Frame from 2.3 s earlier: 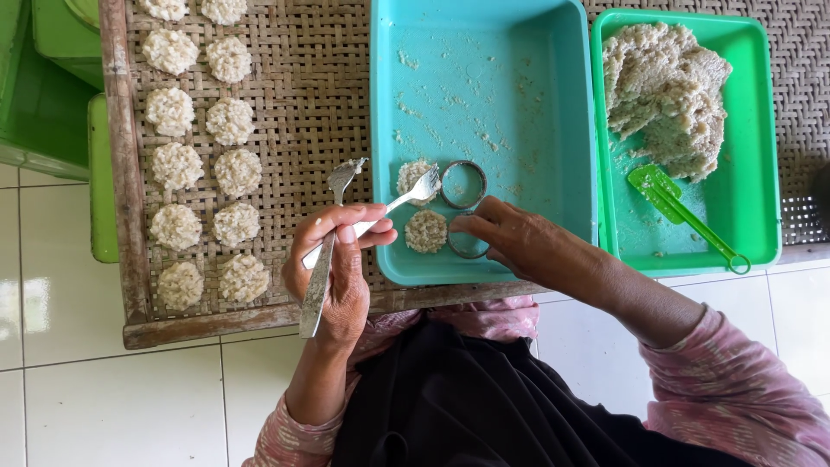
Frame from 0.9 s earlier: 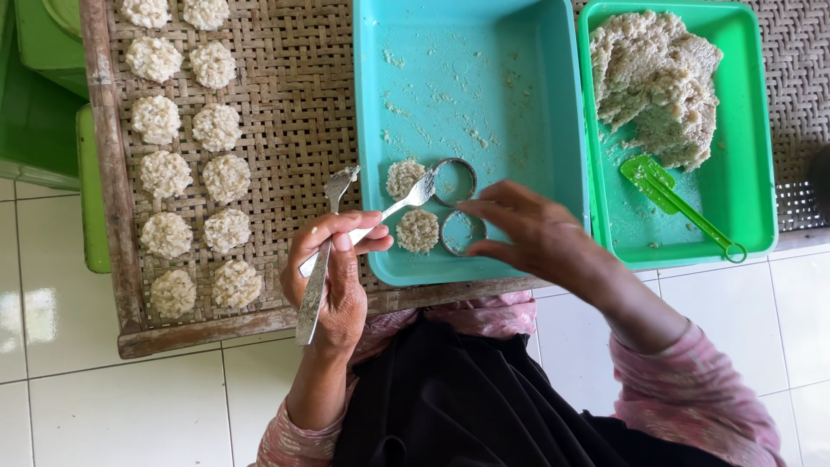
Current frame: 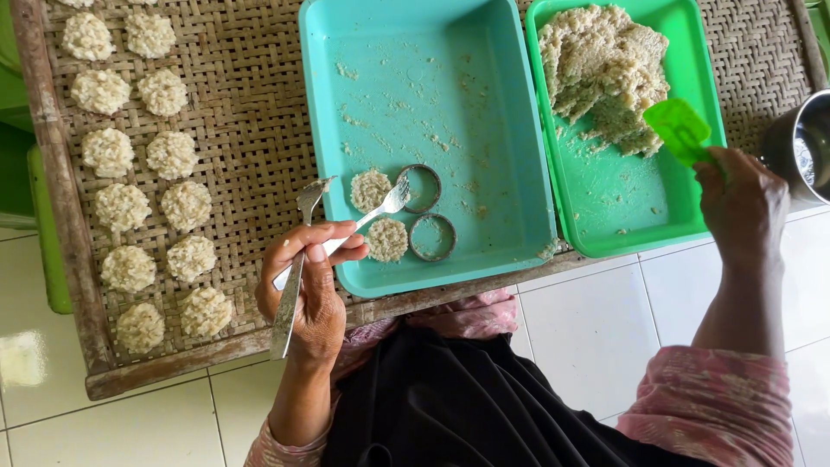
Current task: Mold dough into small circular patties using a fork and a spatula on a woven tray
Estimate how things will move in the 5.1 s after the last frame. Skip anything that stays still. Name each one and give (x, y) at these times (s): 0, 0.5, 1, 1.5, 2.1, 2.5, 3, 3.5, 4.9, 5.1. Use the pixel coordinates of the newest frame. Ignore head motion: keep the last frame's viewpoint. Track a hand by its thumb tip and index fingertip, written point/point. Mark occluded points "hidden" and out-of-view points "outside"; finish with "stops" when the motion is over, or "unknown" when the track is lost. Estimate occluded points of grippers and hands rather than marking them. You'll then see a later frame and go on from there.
green plastic spatula: (696, 152) (678, 148) (653, 165) (636, 159) (480, 194) (478, 185) (470, 189) (474, 191) (465, 181) (472, 175)
shiny metal fork: (350, 228) (351, 231) (349, 232) (344, 234) (408, 260) (417, 253) (432, 230) (417, 215) (390, 246) (395, 244)
dough-smeared metal fork: (296, 267) (297, 269) (295, 271) (289, 272) (348, 261) (364, 247) (381, 229) (364, 220) (340, 248) (343, 248)
small lump of dough: hidden hidden hidden (588, 127) (420, 184) (414, 179) (410, 179) (418, 176) (417, 186) (417, 186)
left hand: (321, 246)/(322, 229) (322, 249)/(323, 232) (319, 251)/(320, 233) (314, 252)/(316, 234) (368, 256)/(392, 249) (381, 244)/(402, 241) (397, 221)/(416, 220) (382, 210)/(402, 214) (356, 239)/(374, 241) (361, 239)/(379, 242)
right hand: (699, 169)/(704, 157) (687, 159)/(687, 144) (658, 176)/(657, 163) (633, 173)/(628, 164) (490, 200)/(475, 186) (489, 194)/(479, 181) (491, 194)/(477, 193) (501, 196)/(487, 204) (483, 189)/(473, 181) (495, 186)/(482, 174)

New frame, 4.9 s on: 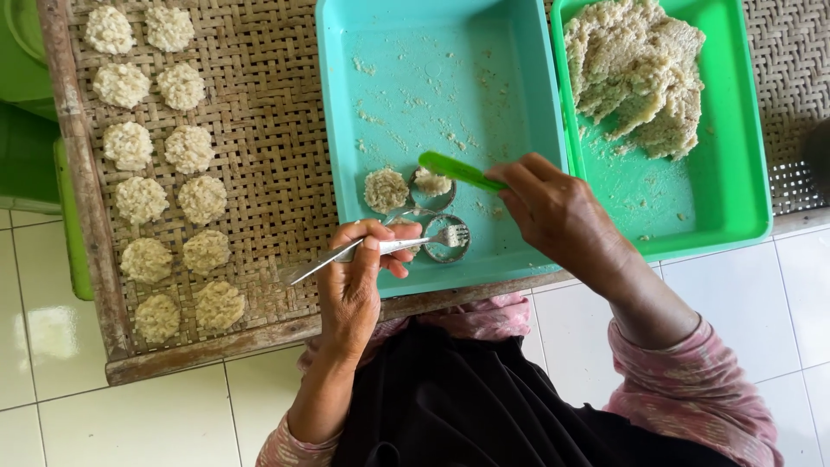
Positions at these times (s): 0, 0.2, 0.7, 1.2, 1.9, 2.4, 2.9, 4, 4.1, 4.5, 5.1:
green plastic spatula: (482, 179) (488, 173) (738, 121) (700, 119) (677, 155) (580, 213) (511, 229) (503, 226) (503, 226) (504, 227) (511, 220)
shiny metal fork: (405, 243) (409, 241) (411, 245) (410, 242) (394, 240) (352, 237) (365, 252) (374, 249) (374, 247) (377, 248) (384, 260)
dough-smeared metal fork: (354, 244) (357, 244) (359, 245) (355, 244) (337, 243) (282, 252) (312, 258) (315, 254) (315, 253) (317, 255) (342, 258)
small lump of dough: hidden hidden hidden hidden (619, 126) (521, 203) (446, 235) (445, 230) (445, 230) (447, 230) (445, 237)
left hand: (370, 235)/(388, 238) (375, 236)/(393, 238) (382, 240)/(399, 239) (377, 241)/(394, 237) (358, 242)/(373, 234) (310, 244)/(322, 233) (329, 252)/(350, 248) (327, 249)/(349, 244) (328, 249)/(350, 243) (332, 251)/(354, 246) (358, 252)/(377, 252)
right hand: (502, 187)/(491, 178) (514, 184)/(501, 172) (759, 137)/(756, 113) (703, 117)/(704, 115) (685, 163)/(678, 145) (596, 223)/(593, 210) (524, 235)/(512, 235) (522, 231)/(509, 225) (522, 232)/(508, 227) (523, 234)/(507, 227) (525, 225)/(509, 215)

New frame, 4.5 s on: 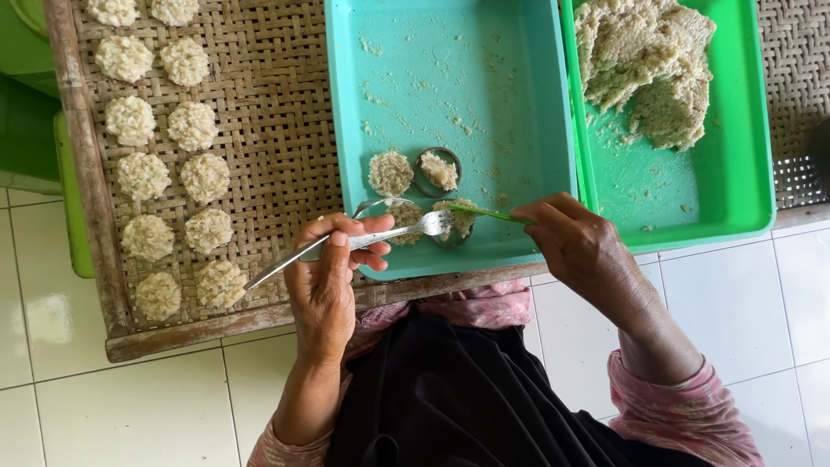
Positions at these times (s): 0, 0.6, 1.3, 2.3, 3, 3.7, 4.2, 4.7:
green plastic spatula: (511, 218) (519, 210) (687, 111) (502, 173) (513, 169) (513, 175) (662, 175) (645, 182)
shiny metal fork: (383, 235) (389, 247) (392, 238) (379, 211) (386, 205) (376, 202) (391, 198) (443, 192)
dough-smeared metal fork: (322, 240) (346, 244) (330, 245) (328, 226) (339, 215) (336, 213) (337, 221) (431, 219)
left hand: (337, 236)/(358, 232) (362, 238)/(382, 238) (352, 245)/(365, 232) (343, 217)/(365, 208) (353, 203)/(372, 197) (349, 203)/(368, 195) (367, 206)/(374, 180) (465, 224)/(469, 192)
right hand: (530, 225)/(514, 218) (532, 217)/(517, 205) (706, 118)/(698, 106) (520, 179)/(510, 169) (533, 180)/(521, 171) (536, 182)/(524, 174) (670, 193)/(690, 163) (447, 294)/(443, 261)

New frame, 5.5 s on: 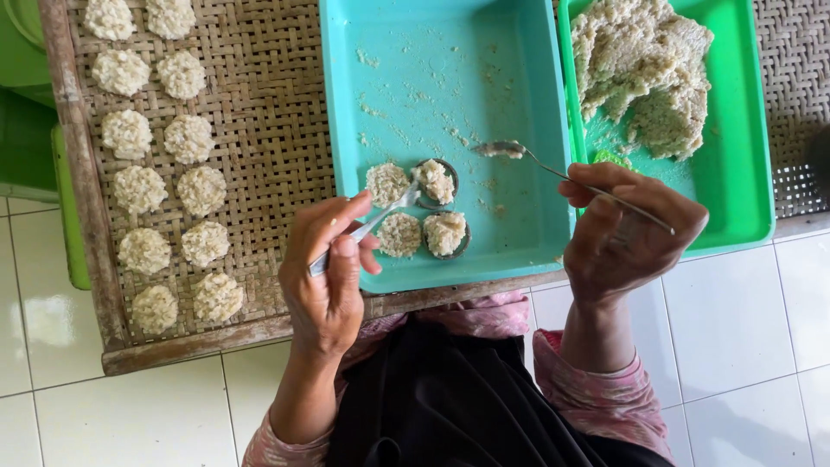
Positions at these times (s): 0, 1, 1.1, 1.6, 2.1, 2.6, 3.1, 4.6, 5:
shiny metal fork: (367, 227) (375, 217) (372, 217) (381, 208) (371, 208) (376, 204) (378, 216) (377, 215) (368, 216)
dough-smeared metal fork: (577, 182) (497, 182) (497, 181) (515, 182) (511, 182) (517, 185) (515, 187) (544, 177) (509, 193)
left hand: (349, 237)/(366, 192) (353, 219)/(371, 216) (349, 218)/(368, 215) (358, 211)/(376, 208) (350, 210)/(368, 208) (355, 207)/(372, 205) (356, 218)/(374, 218) (355, 212)/(373, 213) (343, 216)/(361, 216)
right hand: (603, 194)/(617, 198) (522, 174)/(514, 178) (523, 175)/(514, 179) (541, 180)/(531, 182) (537, 182)/(526, 187) (546, 185)/(535, 191) (543, 183)/(533, 187) (569, 174)/(559, 177) (540, 186)/(530, 191)

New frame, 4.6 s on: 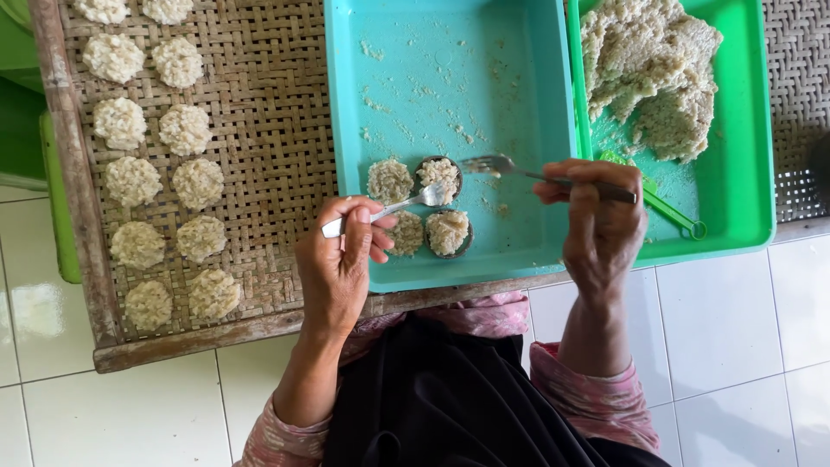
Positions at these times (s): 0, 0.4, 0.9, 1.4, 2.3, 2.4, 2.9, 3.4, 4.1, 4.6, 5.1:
shiny metal fork: (381, 213) (371, 214) (383, 214) (373, 213) (374, 218) (374, 218) (371, 207) (363, 207) (340, 208) (359, 205) (374, 204)
dough-smeared metal fork: (551, 179) (516, 193) (501, 188) (541, 186) (517, 197) (514, 191) (514, 182) (507, 178) (482, 186) (496, 179) (512, 182)
left hand: (359, 209)/(377, 210) (347, 213)/(365, 214) (358, 213)/(376, 215) (340, 215)/(362, 213) (349, 217)/(367, 218) (351, 216)/(369, 218) (349, 207)/(366, 207) (337, 210)/(356, 206) (309, 218)/(330, 211) (334, 211)/(352, 206) (353, 204)/(370, 205)
right hand: (578, 177)/(566, 179) (547, 188)/(536, 192) (525, 182)/(516, 186) (572, 181)/(559, 183) (538, 193)/(528, 198) (540, 188)/(529, 194) (537, 180)/(526, 186) (532, 179)/(521, 187) (500, 185)/(488, 194) (521, 178)/(508, 188) (536, 182)/(525, 190)

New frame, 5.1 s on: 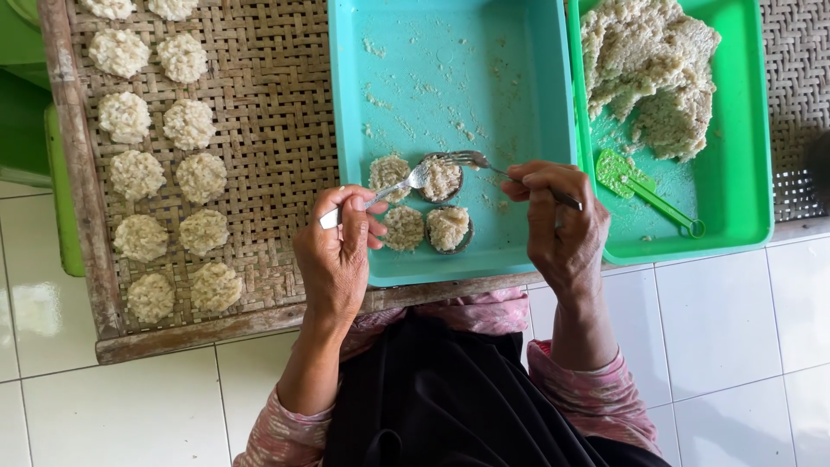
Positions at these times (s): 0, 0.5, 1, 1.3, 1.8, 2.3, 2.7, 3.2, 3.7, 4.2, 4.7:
shiny metal fork: (376, 197) (336, 201) (333, 203) (333, 204) (342, 207) (368, 209) (363, 210) (352, 192) (330, 172) (318, 177) (330, 180)
dough-smeared metal fork: (514, 176) (490, 175) (485, 176) (483, 183) (499, 188) (506, 184) (505, 177) (496, 169) (484, 156) (463, 163) (461, 153)
left hand: (355, 198)/(372, 199) (304, 210)/(325, 204) (299, 214)/(323, 207) (300, 214)/(323, 208) (312, 214)/(336, 210) (343, 209)/(362, 209) (343, 209)/(359, 208) (333, 194)/(348, 191) (322, 185)/(334, 175) (304, 187)/(315, 176) (317, 189)/(325, 181)
right hand: (537, 177)/(526, 184) (513, 173)/(503, 175) (506, 174)/(492, 176) (508, 178)/(494, 181) (519, 184)/(505, 188) (533, 178)/(518, 182) (533, 173)/(520, 176) (525, 169)/(509, 172) (504, 168)/(495, 167) (484, 168)/(480, 165) (479, 159)/(476, 155)

